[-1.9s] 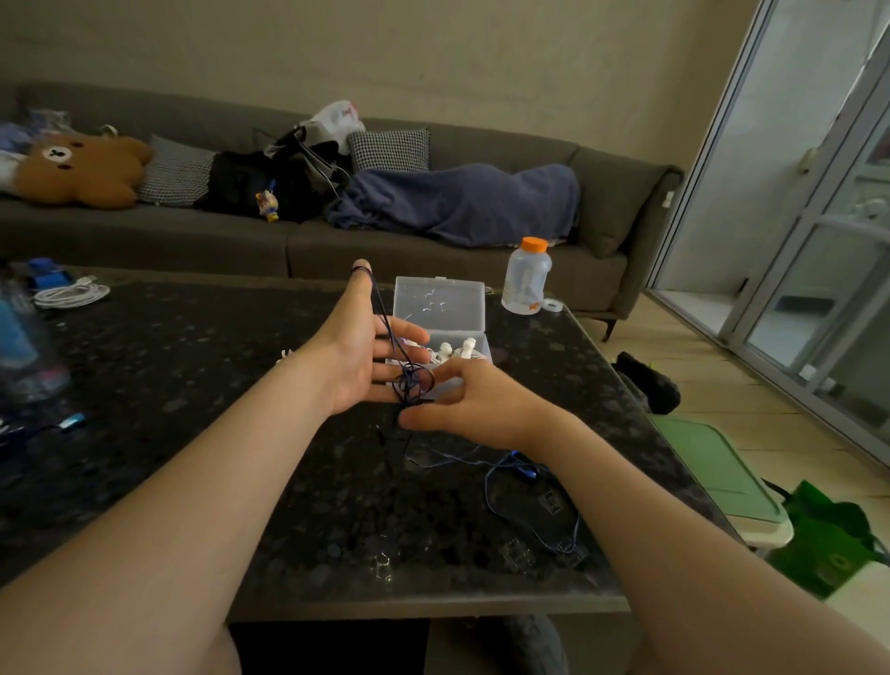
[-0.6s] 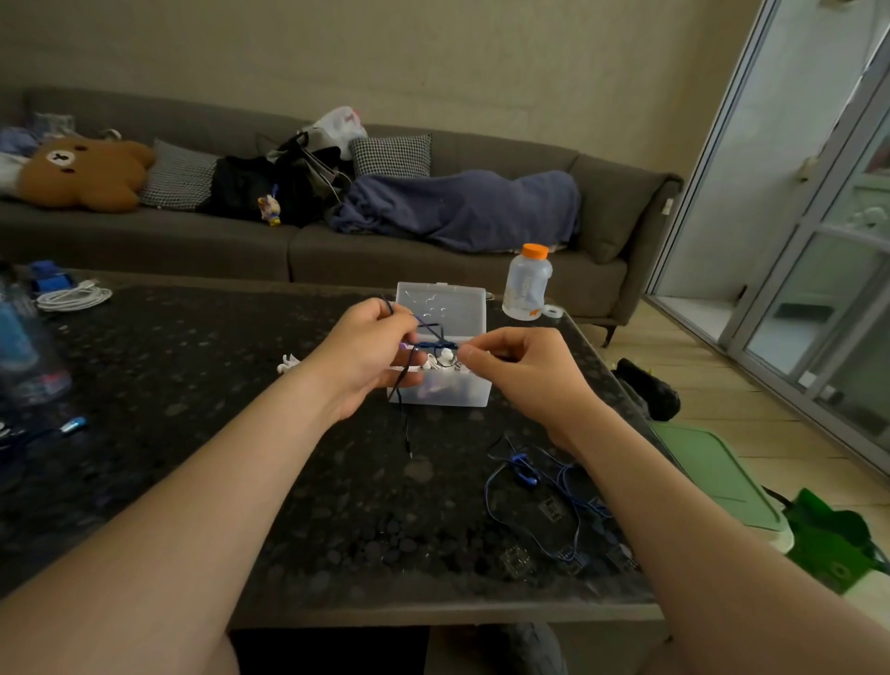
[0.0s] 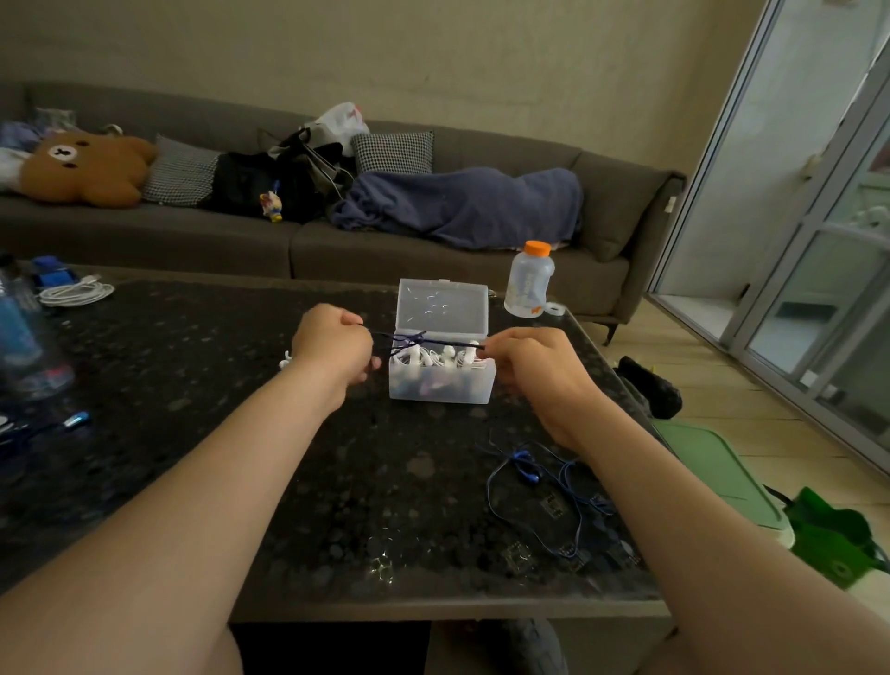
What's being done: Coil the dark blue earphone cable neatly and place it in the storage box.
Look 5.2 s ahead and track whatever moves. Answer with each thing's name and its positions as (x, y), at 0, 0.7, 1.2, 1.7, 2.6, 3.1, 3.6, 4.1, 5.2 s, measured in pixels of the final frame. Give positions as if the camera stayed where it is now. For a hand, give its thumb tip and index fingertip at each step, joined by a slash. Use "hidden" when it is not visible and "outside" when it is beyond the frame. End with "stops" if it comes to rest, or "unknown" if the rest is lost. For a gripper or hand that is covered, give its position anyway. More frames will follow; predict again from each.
dark blue earphone cable: (414, 341) (443, 364) (454, 346) (461, 341) (467, 360) (468, 367) (455, 360) (453, 368) (437, 421)
left hand: (353, 332)/(358, 319) (400, 331)/(432, 346) (426, 346)/(426, 350) (423, 340)/(437, 347) (463, 352)/(467, 363) (463, 348)/(464, 355) (454, 341)/(455, 346) (422, 337)/(427, 354) (404, 296)/(415, 307)
right hand: (490, 349)/(475, 357) (463, 367)/(449, 378) (475, 330)/(471, 350) (483, 331)/(483, 334) (478, 323)/(469, 348) (486, 323)/(460, 351) (470, 347)/(460, 335) (477, 339)/(464, 335) (433, 368)/(418, 381)

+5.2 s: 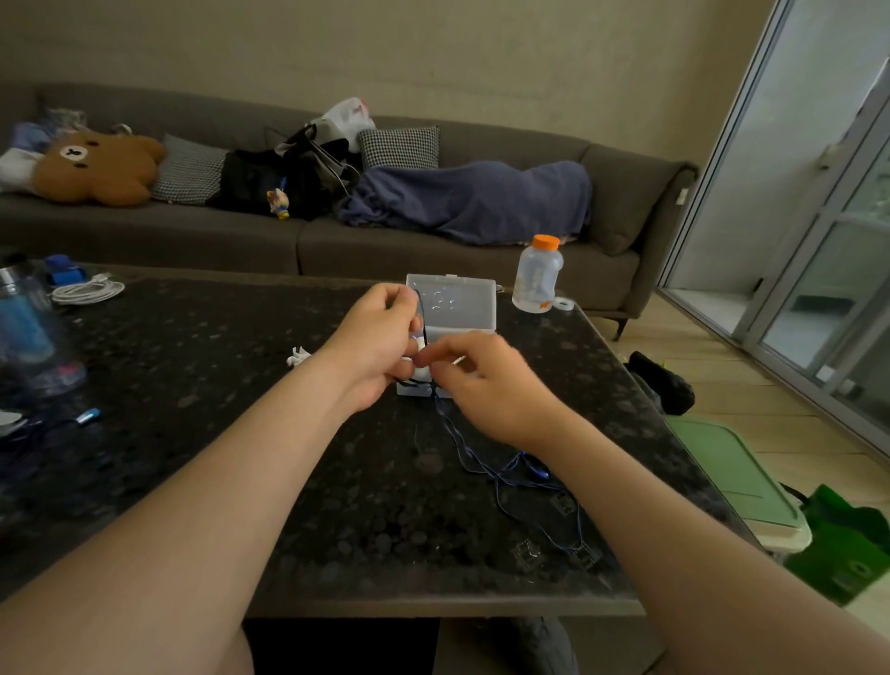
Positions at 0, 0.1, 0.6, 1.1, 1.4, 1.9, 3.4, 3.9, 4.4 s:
dark blue earphone cable: (445, 418) (451, 423) (453, 351) (463, 371) (468, 374) (428, 377) (464, 362) (464, 371) (458, 362)
left hand: (410, 291)/(423, 302) (416, 286)/(428, 299) (373, 311)/(374, 307) (440, 342)/(456, 334) (437, 318)/(447, 319) (390, 275)/(421, 290) (458, 354)/(456, 362) (452, 323)/(462, 341) (458, 331)/(453, 326)
right hand: (441, 363)/(425, 377) (431, 366)/(428, 399) (481, 326)/(463, 347) (486, 319)/(460, 334) (482, 315)/(464, 338) (438, 399)/(438, 364) (475, 338)/(461, 330) (468, 333)/(465, 323) (476, 306)/(465, 339)

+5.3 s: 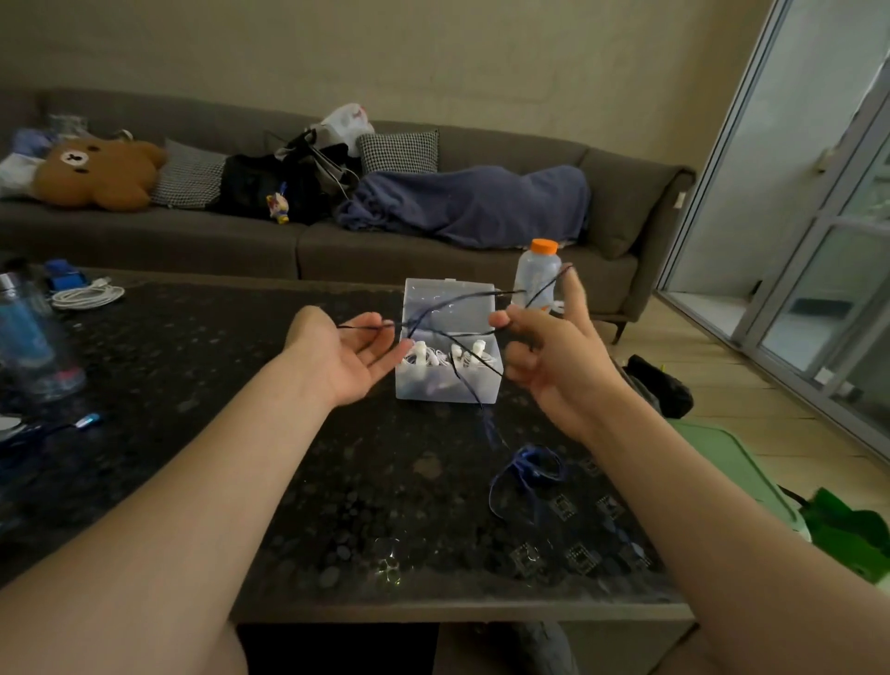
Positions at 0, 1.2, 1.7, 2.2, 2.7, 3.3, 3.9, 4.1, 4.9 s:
dark blue earphone cable: (456, 341) (455, 389) (453, 365) (449, 348) (451, 375) (446, 378) (456, 385) (441, 390) (442, 456)
left hand: (323, 320)/(380, 319) (440, 308)/(455, 328) (425, 278)/(440, 294) (384, 272)/(406, 292) (436, 312)/(422, 282) (440, 307)/(419, 283) (455, 339)/(441, 282) (435, 336)/(424, 298) (451, 380)/(458, 383)
right hand: (505, 325)/(553, 267) (501, 323)/(504, 304) (447, 369)/(443, 372) (449, 358)/(455, 355) (461, 340)/(477, 342) (470, 346)/(459, 332) (474, 325)/(463, 332) (497, 306)/(478, 316) (492, 283)/(483, 304)

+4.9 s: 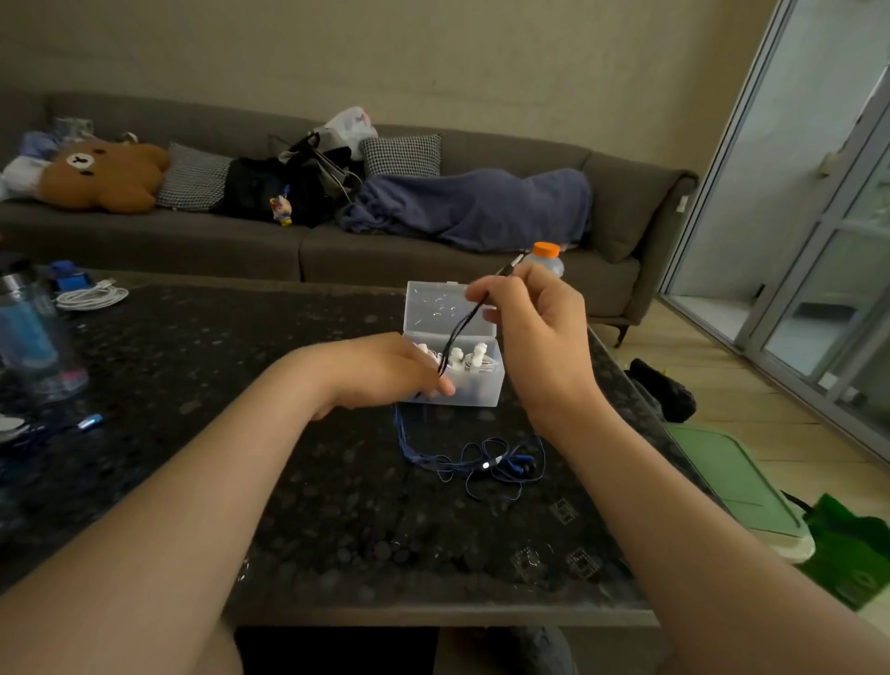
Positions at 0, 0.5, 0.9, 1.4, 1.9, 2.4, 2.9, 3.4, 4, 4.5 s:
dark blue earphone cable: (442, 459) (446, 460) (456, 460) (458, 465) (478, 461) (483, 460) (481, 469) (493, 458) stops
left hand: (451, 383)/(459, 386) (448, 302)/(466, 367) (456, 328)/(450, 383) (429, 294)/(445, 334) (455, 305)/(492, 336) (431, 323)/(445, 362) (427, 287)/(457, 303) (454, 336)/(467, 375) (445, 336)/(460, 373) (439, 308)/(467, 325)
right hand: (493, 286)/(484, 307) (447, 340)/(431, 351) (460, 338)/(460, 348) (441, 371)/(440, 407) (473, 324)/(476, 352) (454, 320)/(452, 357) (455, 354)/(451, 395) (487, 334)/(484, 357) (442, 343)/(442, 380) (460, 373)/(445, 397)

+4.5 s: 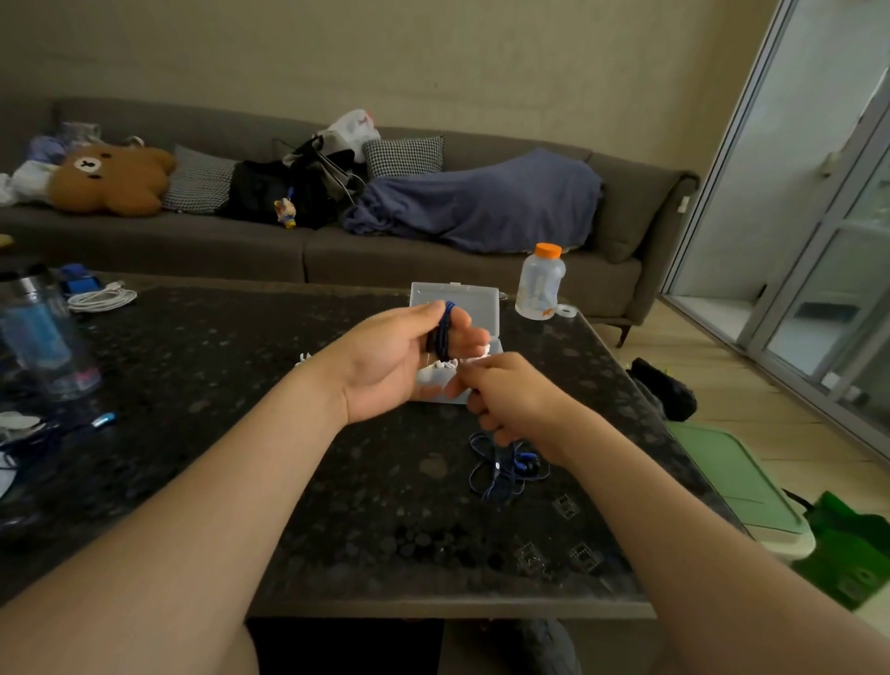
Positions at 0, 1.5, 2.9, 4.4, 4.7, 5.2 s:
dark blue earphone cable: (501, 457) (456, 341) (444, 371) (455, 323) (446, 336) (416, 330)
left hand: (444, 308)/(471, 325) (456, 311)/(488, 329) (445, 352)/(467, 379) (438, 310)/(450, 323) (434, 297)/(448, 311) (399, 307)/(415, 306)
right hand: (464, 371)/(450, 395) (489, 322)/(480, 353) (469, 347)/(462, 375) (443, 375)/(445, 340) (460, 313)/(441, 347) (445, 333)/(440, 354)

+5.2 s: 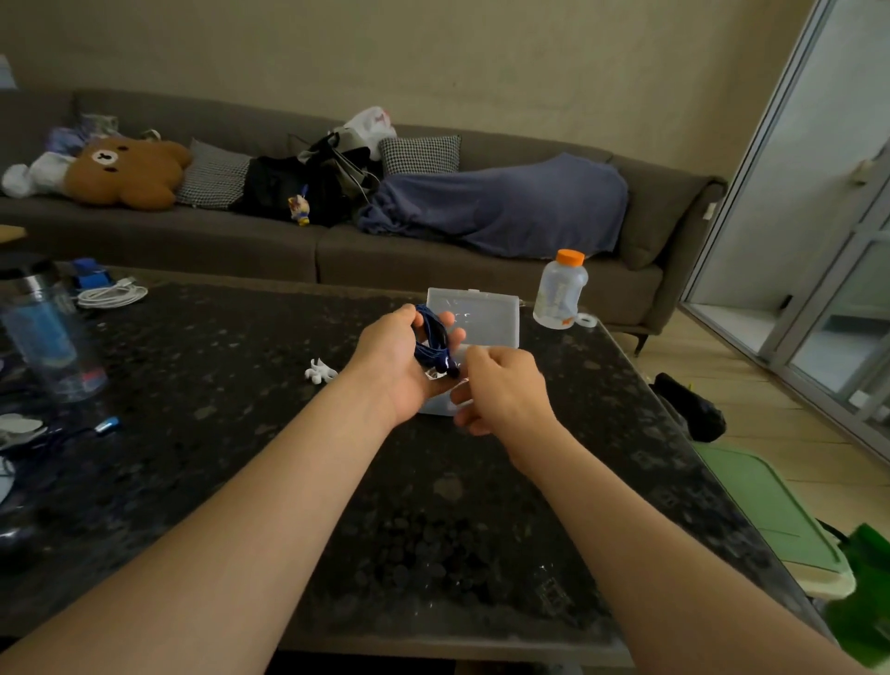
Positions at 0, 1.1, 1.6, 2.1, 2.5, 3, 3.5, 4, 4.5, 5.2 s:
dark blue earphone cable: (434, 344) (365, 320) (379, 322) (411, 333) (428, 338) (440, 342) (456, 348) (457, 337) (467, 320) (475, 332)
white cable clip: (320, 372) hidden hidden (444, 335) (459, 352) (469, 343) (479, 327) (476, 315) (481, 318) (494, 314)
left hand: (416, 318)/(434, 318) (346, 294)/(365, 298) (359, 292)/(376, 296) (390, 302)/(405, 303) (408, 302)/(426, 308) (422, 305)/(439, 312) (442, 311)/(460, 318) (442, 300)/(459, 313) (453, 296)/(461, 309) (508, 323)/(497, 309)
right hand: (465, 347)/(459, 369) (321, 386)/(325, 366) (374, 388)/(373, 400) (436, 349)/(448, 311) (454, 364)/(459, 327) (477, 339)/(481, 308) (461, 349)/(476, 292) (456, 361)/(459, 328) (463, 350)/(469, 306) (490, 346)/(488, 311)

